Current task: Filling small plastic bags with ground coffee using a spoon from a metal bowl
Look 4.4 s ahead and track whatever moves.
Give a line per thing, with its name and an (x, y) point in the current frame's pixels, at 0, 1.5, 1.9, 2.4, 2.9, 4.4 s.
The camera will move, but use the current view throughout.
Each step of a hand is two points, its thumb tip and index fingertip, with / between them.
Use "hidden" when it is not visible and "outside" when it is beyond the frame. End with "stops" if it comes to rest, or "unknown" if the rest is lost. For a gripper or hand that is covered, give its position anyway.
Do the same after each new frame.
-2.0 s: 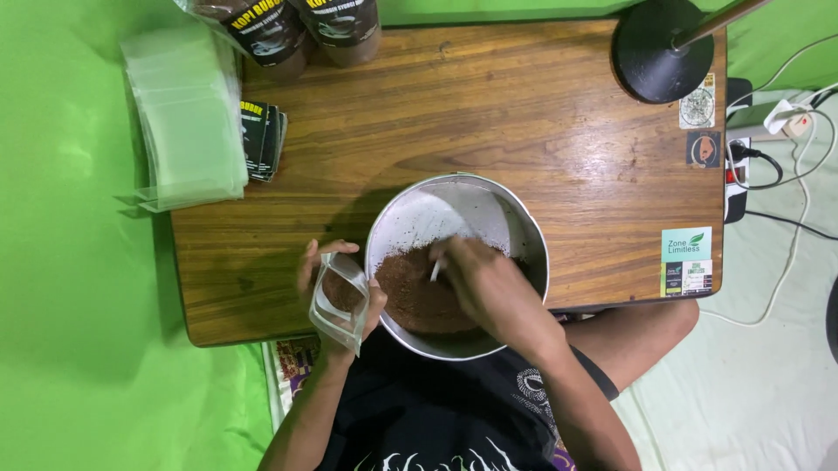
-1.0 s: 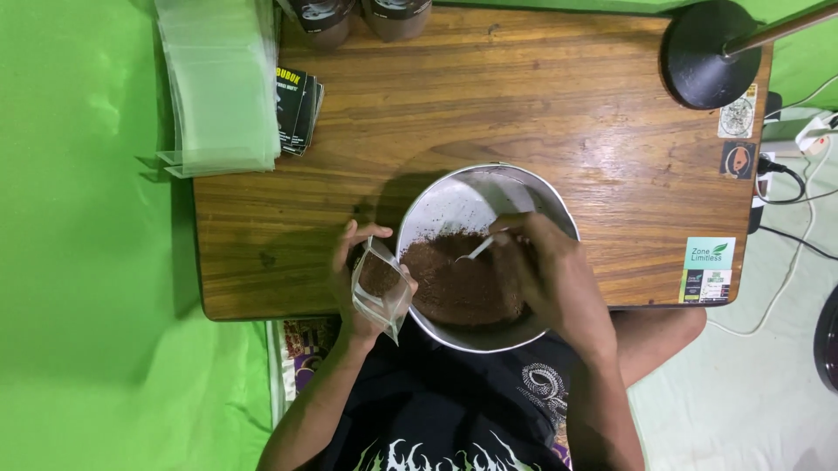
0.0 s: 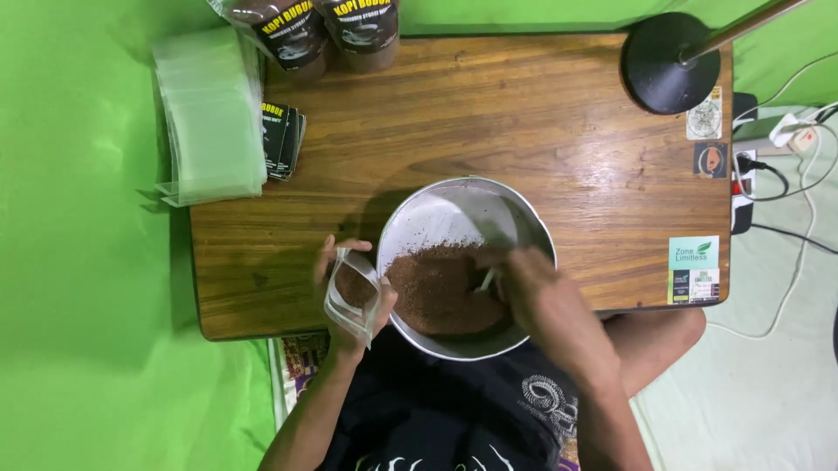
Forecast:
small white plastic spoon: (487, 280) (507, 248) (493, 267) (503, 271) (484, 260) (516, 291)
open clear coffee bag with black label: (354, 294) (348, 293) (350, 293) (350, 291) (347, 291) (396, 305)
left hand: (391, 275)/(335, 237) (387, 273)/(326, 234) (386, 270)/(327, 233) (384, 272)/(329, 230) (383, 272)/(326, 232) (416, 327)/(381, 269)
right hand: (499, 281)/(496, 280) (523, 244)/(517, 245) (502, 263)/(505, 274) (525, 266)/(507, 266) (496, 258)/(500, 261) (556, 310)/(564, 304)

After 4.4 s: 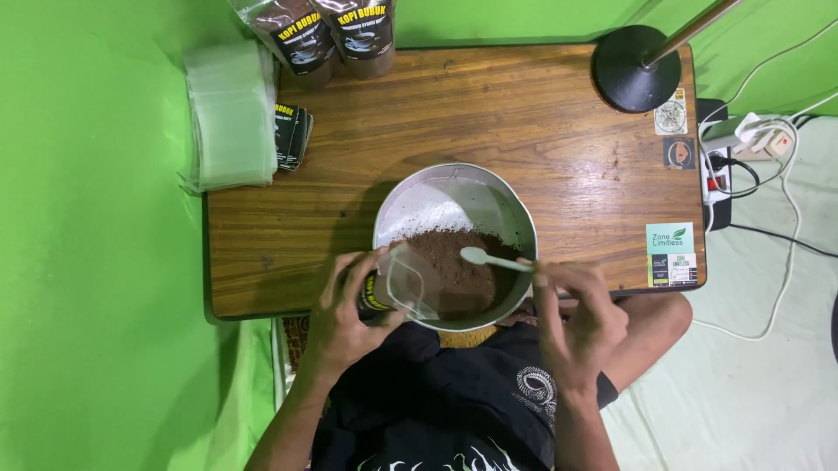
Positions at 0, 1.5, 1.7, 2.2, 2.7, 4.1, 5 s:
small white plastic spoon: (499, 262) (476, 280) (506, 268) (495, 270) (482, 275) (503, 274) (488, 272)
open clear coffee bag with black label: (394, 285) (347, 280) (375, 284) (410, 282) (351, 276) (394, 284) (344, 284)
left hand: (413, 309)/(380, 250) (375, 304)/(342, 256) (392, 306)/(360, 249) (420, 309)/(396, 247) (378, 296)/(341, 244) (414, 328)/(379, 249) (378, 317)/(336, 253)
right hand: (536, 279)/(541, 270) (495, 290)/(497, 274) (537, 277)/(544, 260) (537, 282)/(539, 282) (511, 281)/(506, 275) (544, 279)/(552, 275) (524, 277)/(516, 268)

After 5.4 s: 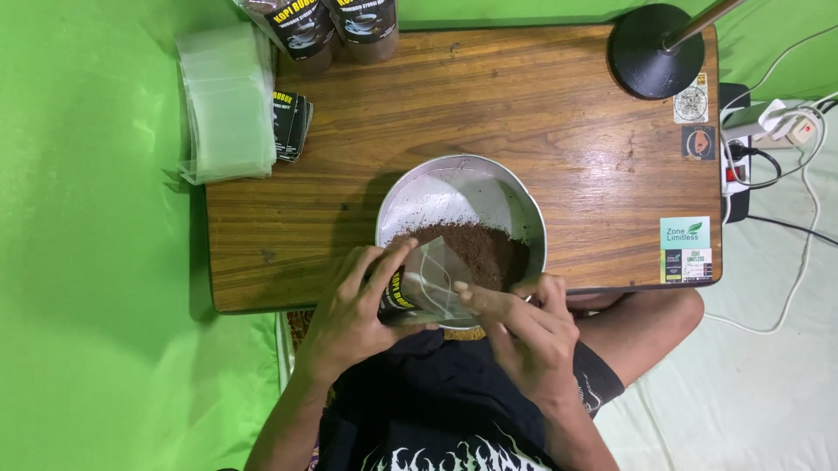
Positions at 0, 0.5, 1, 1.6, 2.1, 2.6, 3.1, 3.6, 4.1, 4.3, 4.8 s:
small white plastic spoon: (452, 290) (486, 272) (527, 265) (486, 282) (486, 284) (485, 284) (511, 275) (504, 268) (514, 266) (464, 287) (473, 270)
open clear coffee bag with black label: (420, 284) (354, 277) (406, 283) (371, 274) (423, 282) (378, 275) (417, 282) (369, 266) (391, 275) (422, 283) (356, 275)
left hand: (440, 322)/(417, 240) (388, 312)/(341, 239) (427, 329)/(390, 242) (403, 308)/(362, 231) (441, 329)/(413, 238) (407, 314)/(365, 232) (430, 331)/(405, 242) (401, 304)/(350, 227) (410, 316)/(373, 236) (437, 330)/(411, 242) (394, 315)/(345, 235)
right hand: (470, 302)/(462, 299) (508, 280)/(510, 268) (566, 280)/(576, 266) (505, 287)/(504, 281) (527, 299)/(524, 292) (501, 293)/(502, 275) (554, 278)/(557, 277) (533, 279)/(538, 267) (547, 275)/(556, 265) (507, 305)/(497, 299) (488, 284)/(488, 264)

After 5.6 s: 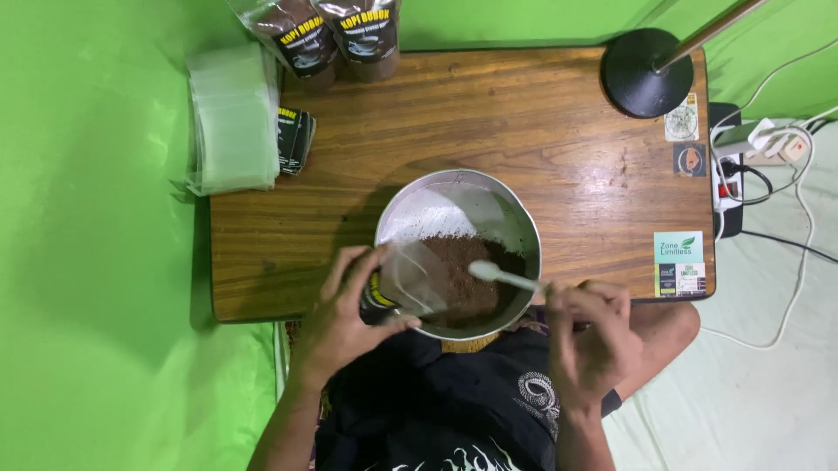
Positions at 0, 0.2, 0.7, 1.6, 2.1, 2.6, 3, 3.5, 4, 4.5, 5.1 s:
small white plastic spoon: (508, 277) (479, 282) (511, 273) (489, 275) (471, 288) (476, 289) (478, 286) (473, 295) (515, 279) (475, 274) (495, 275)
open clear coffee bag with black label: (398, 283) (363, 278) (399, 286) (386, 284) (411, 289) (361, 277) (420, 291) (363, 271) (408, 293) (382, 285) (393, 289)
left hand: (422, 324)/(392, 243) (397, 318)/(352, 244) (416, 329)/(386, 248) (407, 318)/(375, 249) (429, 328)/(400, 247) (394, 315)/(348, 245) (436, 332)/(413, 251) (397, 307)/(351, 235) (426, 335)/(401, 252) (402, 320)/(365, 243) (407, 331)/(380, 246)
right hand: (547, 295)/(557, 289) (499, 293)/(502, 280) (548, 285)/(558, 272) (520, 283)/(519, 272) (509, 301)/(510, 298) (499, 300)/(499, 283) (519, 303)/(516, 297) (496, 308)/(491, 293) (552, 297)/(561, 281) (501, 288)/(503, 278) (531, 290)/(539, 278)

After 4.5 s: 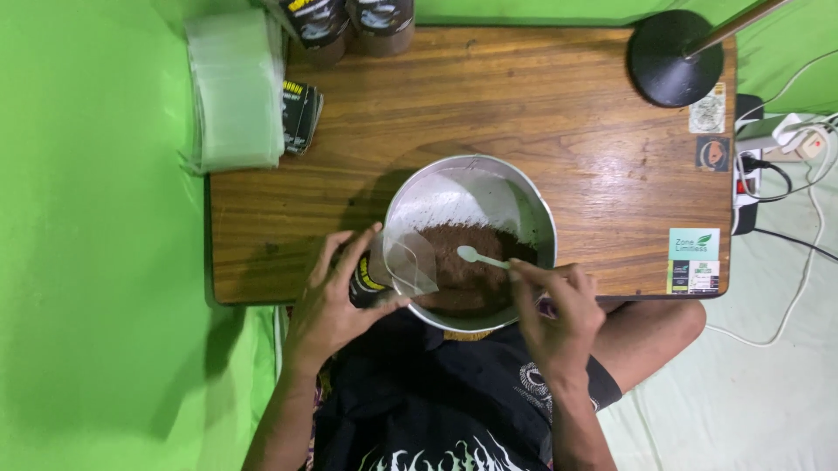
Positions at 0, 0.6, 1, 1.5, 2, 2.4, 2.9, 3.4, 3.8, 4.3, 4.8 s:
small white plastic spoon: (487, 260) (510, 262) (507, 252) (495, 263) (508, 258) (478, 270) (476, 285) (474, 279) (495, 281) (484, 261) (510, 264)
open clear coffee bag with black label: (390, 268) (402, 274) (394, 268) (385, 270) (404, 269) (365, 264) (432, 280) (373, 265) (419, 283) (367, 269) (394, 279)
left hand: (410, 305)/(374, 225) (414, 316)/(390, 229) (412, 307)/(381, 226) (399, 302)/(374, 226) (416, 308)/(398, 227) (396, 295)/(359, 222) (445, 331)/(424, 232) (404, 305)/(362, 222) (432, 332)/(408, 238) (399, 302)/(359, 227) (409, 316)/(386, 240)
right hand: (513, 275)/(516, 265) (547, 279)/(557, 267) (542, 273)/(554, 260) (531, 273)/(526, 272) (549, 276)/(552, 268) (503, 277)/(501, 275) (517, 306)/(519, 297) (494, 294)/(496, 279) (541, 291)/(538, 289) (517, 271)/(516, 267) (547, 277)/(547, 267)

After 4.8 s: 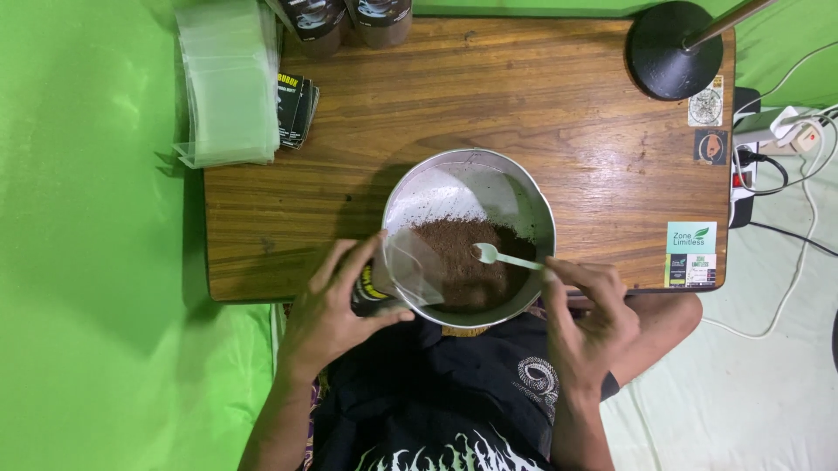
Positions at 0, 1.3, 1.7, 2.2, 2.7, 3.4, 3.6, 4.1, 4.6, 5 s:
small white plastic spoon: (511, 259) (472, 278) (487, 261) (507, 265) (525, 269) (497, 283) (496, 281) (447, 294) (460, 305) (493, 300)
open clear coffee bag with black label: (393, 275) (420, 277) (378, 265) (392, 275) (400, 264) (367, 260) (364, 265) (379, 264) (378, 271) (370, 266)
left hand: (408, 312)/(384, 235) (433, 321)/(411, 230) (403, 306)/(364, 221) (411, 318)/(377, 230) (427, 305)/(392, 220) (404, 278)/(351, 217) (397, 271)/(360, 219) (411, 264)/(353, 213) (406, 262)/(359, 217) (401, 264)/(354, 216)
right hand: (548, 273)/(548, 262) (513, 299)/(507, 294) (513, 277)/(521, 263) (540, 280)/(552, 268) (556, 286)/(562, 264) (511, 288)/(519, 271) (513, 285)/(519, 269) (465, 312)/(457, 304) (474, 327)/(467, 310) (509, 319)/(505, 307)

